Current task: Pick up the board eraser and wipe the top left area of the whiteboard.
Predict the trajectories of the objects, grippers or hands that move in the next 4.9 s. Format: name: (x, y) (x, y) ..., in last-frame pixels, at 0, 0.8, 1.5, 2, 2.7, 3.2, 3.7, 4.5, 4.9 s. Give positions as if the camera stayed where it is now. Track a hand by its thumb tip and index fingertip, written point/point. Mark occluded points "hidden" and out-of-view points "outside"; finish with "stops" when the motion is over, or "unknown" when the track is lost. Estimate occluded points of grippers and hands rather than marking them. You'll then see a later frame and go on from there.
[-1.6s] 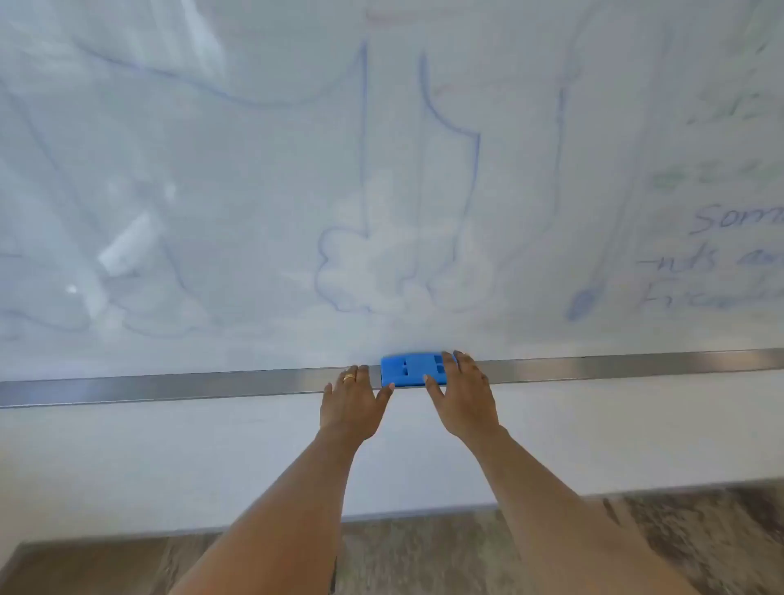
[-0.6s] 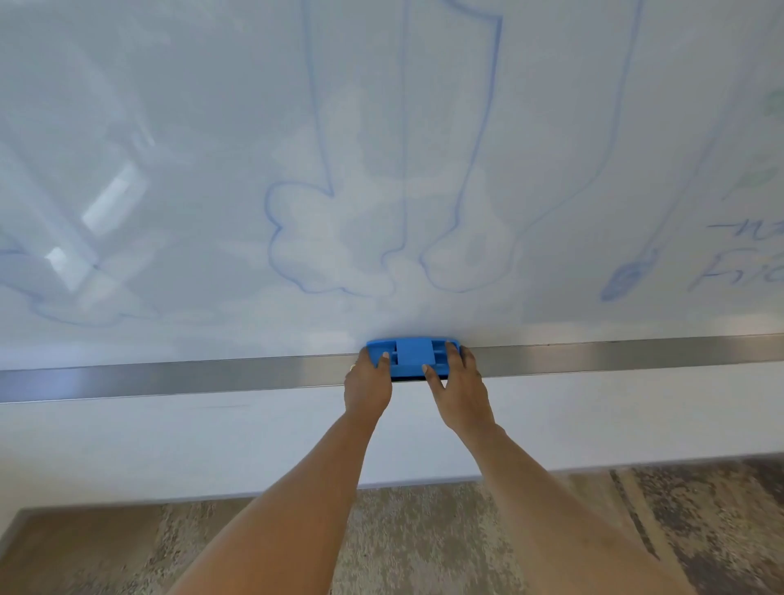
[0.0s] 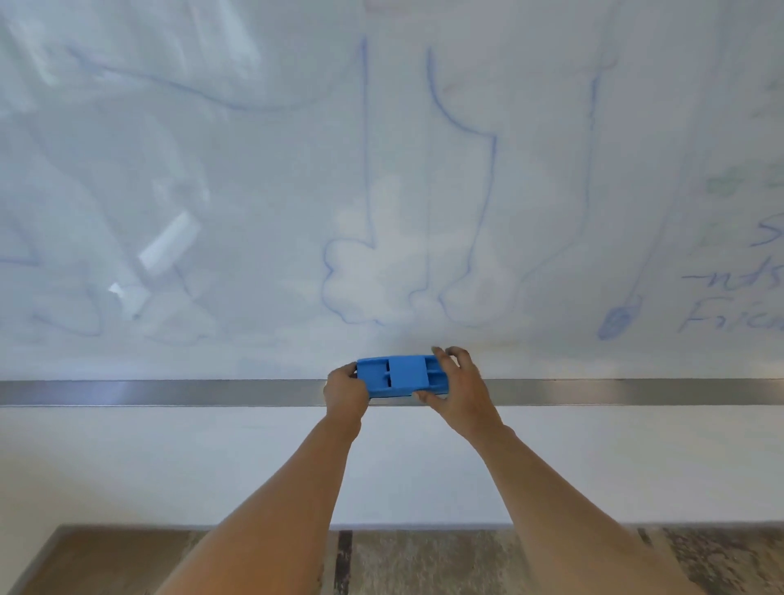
blue whiteboard eraser: (407, 374) (65, 251) outside outside hidden hidden hidden hidden hidden
left hand: (352, 392)/(363, 365) outside/(0, 221) outside outside unknown
right hand: (415, 387)/(434, 342) (74, 283)/(91, 212) outside outside unknown

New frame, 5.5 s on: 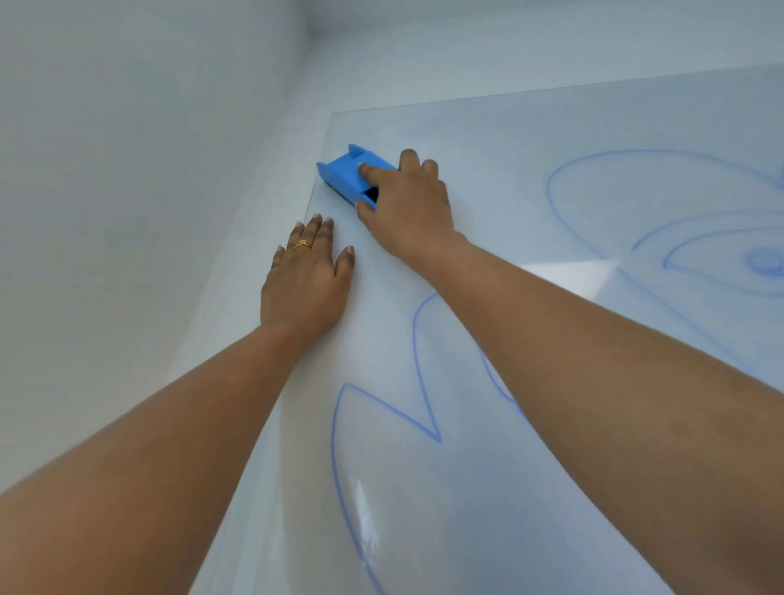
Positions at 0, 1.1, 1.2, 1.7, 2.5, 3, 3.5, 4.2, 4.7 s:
blue whiteboard eraser: (371, 183) (397, 343) (410, 355) (463, 278) (491, 324) (389, 424) (402, 380) (535, 345) (448, 552)
left hand: (345, 245)/(325, 213) (307, 343)/(296, 296) (304, 354)/(295, 306) (300, 403)/(287, 340) (301, 450)/(280, 378) (301, 514)/(269, 416) outside/(251, 454) outside/(241, 478) outside/(254, 480)
right hand: (361, 188)/(362, 156) (404, 380)/(411, 345) (425, 399)/(428, 360) (461, 293)/(457, 233) (485, 348)/(484, 306) (372, 496)/(350, 438) (368, 390)/(353, 338) (523, 362)/(510, 313) outside/(392, 535)

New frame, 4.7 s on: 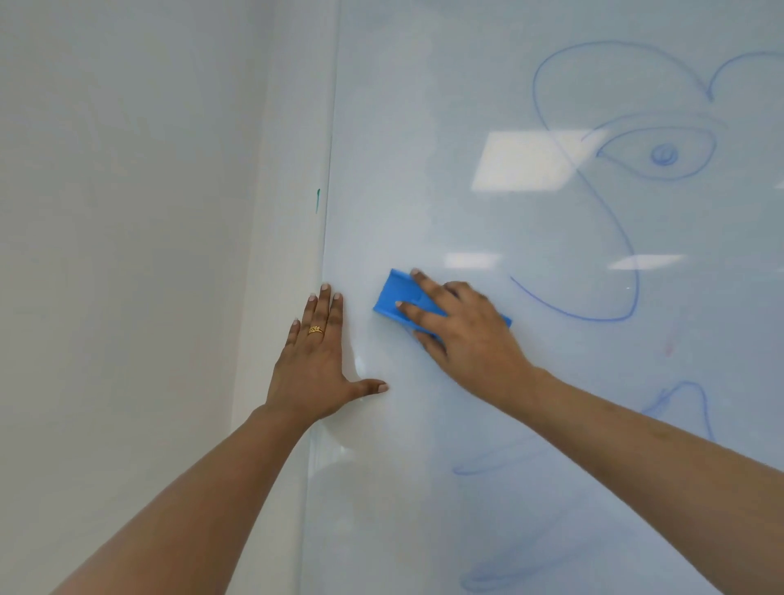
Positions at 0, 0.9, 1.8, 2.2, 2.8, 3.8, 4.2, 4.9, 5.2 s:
blue whiteboard eraser: (435, 313) (424, 280) (482, 297) (596, 269) (532, 317) (612, 307) (625, 214) (585, 169) (577, 206)
left hand: (389, 375)/(330, 283) (384, 362)/(331, 288) (400, 290)/(362, 245) (455, 264)/(426, 222) (465, 262)/(430, 222) (478, 260)/(435, 223) (497, 251)/(458, 210) (533, 222)/(487, 187) (530, 217)/(486, 183)
right hand: (420, 332)/(407, 308) (407, 299)/(397, 274) (464, 309)/(458, 284) (576, 282)/(571, 255) (517, 331)/(504, 304) (603, 323)/(578, 298) (609, 219)/(607, 185) (575, 185)/(565, 142) (583, 235)/(562, 203)

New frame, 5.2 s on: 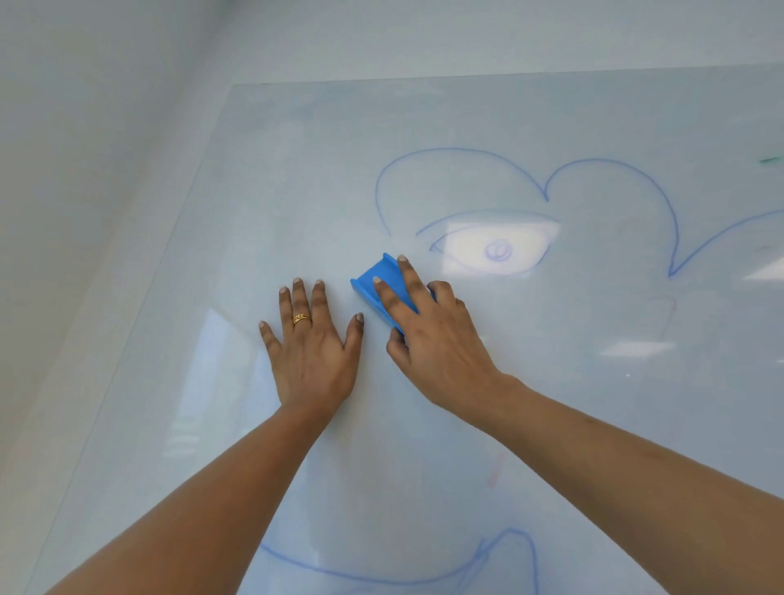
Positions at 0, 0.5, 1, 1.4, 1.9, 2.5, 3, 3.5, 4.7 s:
blue whiteboard eraser: (399, 301) (365, 197) (450, 148) (384, 167) (391, 202) (436, 244) (536, 232) (519, 224) (425, 161)
left hand: (352, 311)/(312, 275) (363, 252)/(327, 219) (365, 248)/(329, 212) (362, 249)/(327, 211) (385, 257)/(325, 217) (367, 265)/(325, 227) (363, 270)/(324, 232) (365, 273)/(327, 239) (410, 244)/(375, 207)
right hand: (401, 333)/(390, 297) (355, 203)/(345, 164) (449, 151)/(458, 132) (380, 176)/(385, 138) (384, 212)/(388, 168) (424, 281)/(433, 239) (528, 253)/(544, 212) (502, 238)/(529, 195) (421, 174)/(425, 129)

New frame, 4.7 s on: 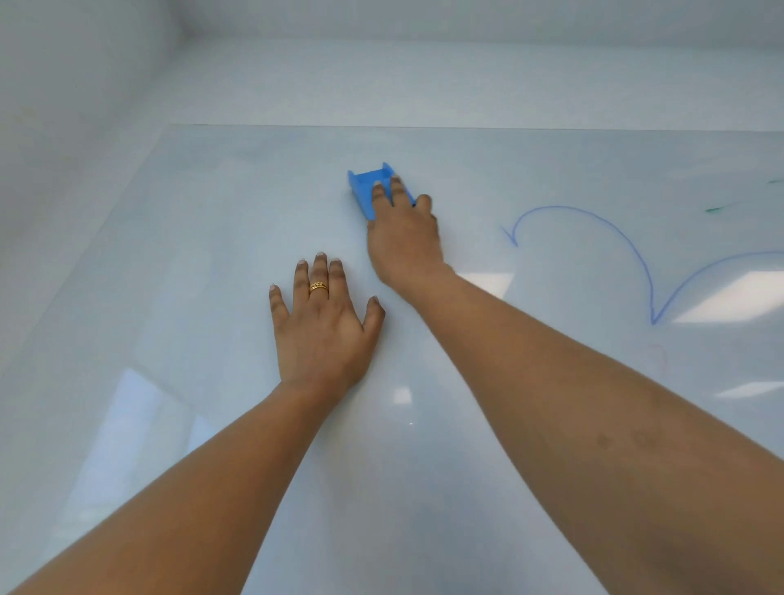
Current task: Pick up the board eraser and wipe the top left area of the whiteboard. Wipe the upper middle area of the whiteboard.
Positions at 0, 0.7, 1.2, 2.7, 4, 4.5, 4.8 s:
blue whiteboard eraser: (385, 202) (523, 212) (471, 246) (565, 266) (528, 373) outside (497, 483)
left hand: (370, 292)/(329, 251) (394, 302)/(370, 258) (398, 304)/(369, 268) (487, 323)/(443, 271) (314, 463)/(312, 386) outside/(115, 520) outside/(52, 585)
right hand: (380, 215)/(384, 170) (518, 223)/(529, 184) (466, 265)/(471, 216) (564, 286)/(566, 237) (524, 402)/(529, 362) outside (496, 528)/(498, 464)

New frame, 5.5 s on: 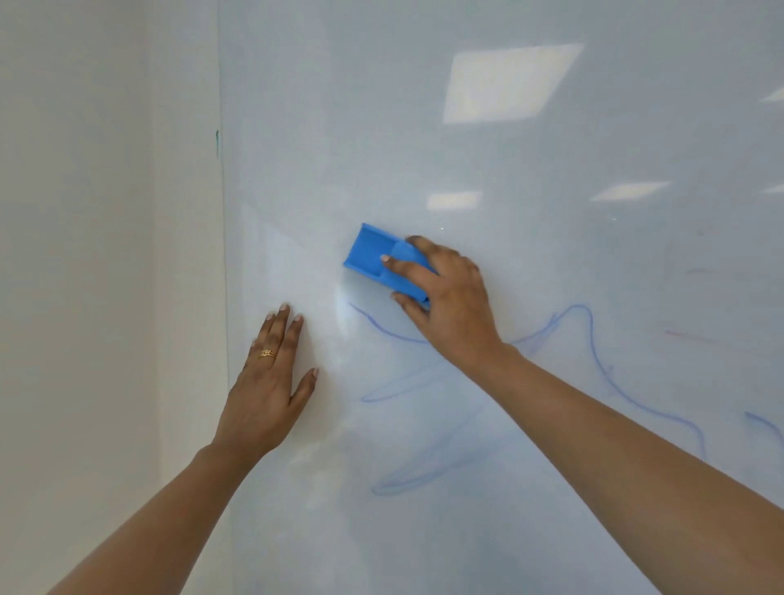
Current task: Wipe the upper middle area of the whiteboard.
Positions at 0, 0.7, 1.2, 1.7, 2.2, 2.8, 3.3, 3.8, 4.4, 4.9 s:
blue whiteboard eraser: (402, 267) (408, 293) (359, 403) (493, 319) (408, 365) (597, 304) (500, 377) (572, 353) (394, 503) (447, 459)
left hand: (314, 366)/(295, 312) (307, 398)/(289, 336) (309, 422)/(289, 359) (310, 433)/(288, 366) (319, 434)/(307, 375) (347, 415)/(335, 357) (357, 423)/(338, 361) (343, 449)/(335, 383) (308, 500)/(323, 419) (315, 508)/(319, 430)
right hand: (398, 296)/(389, 260) (414, 317)/(400, 290) (363, 440)/(352, 406) (479, 349)/(493, 316) (402, 409)/(403, 371) (581, 328)/(602, 297) (488, 417)/(496, 379) (557, 377)/(575, 344) (394, 527)/(377, 508) (454, 486)/(441, 452)

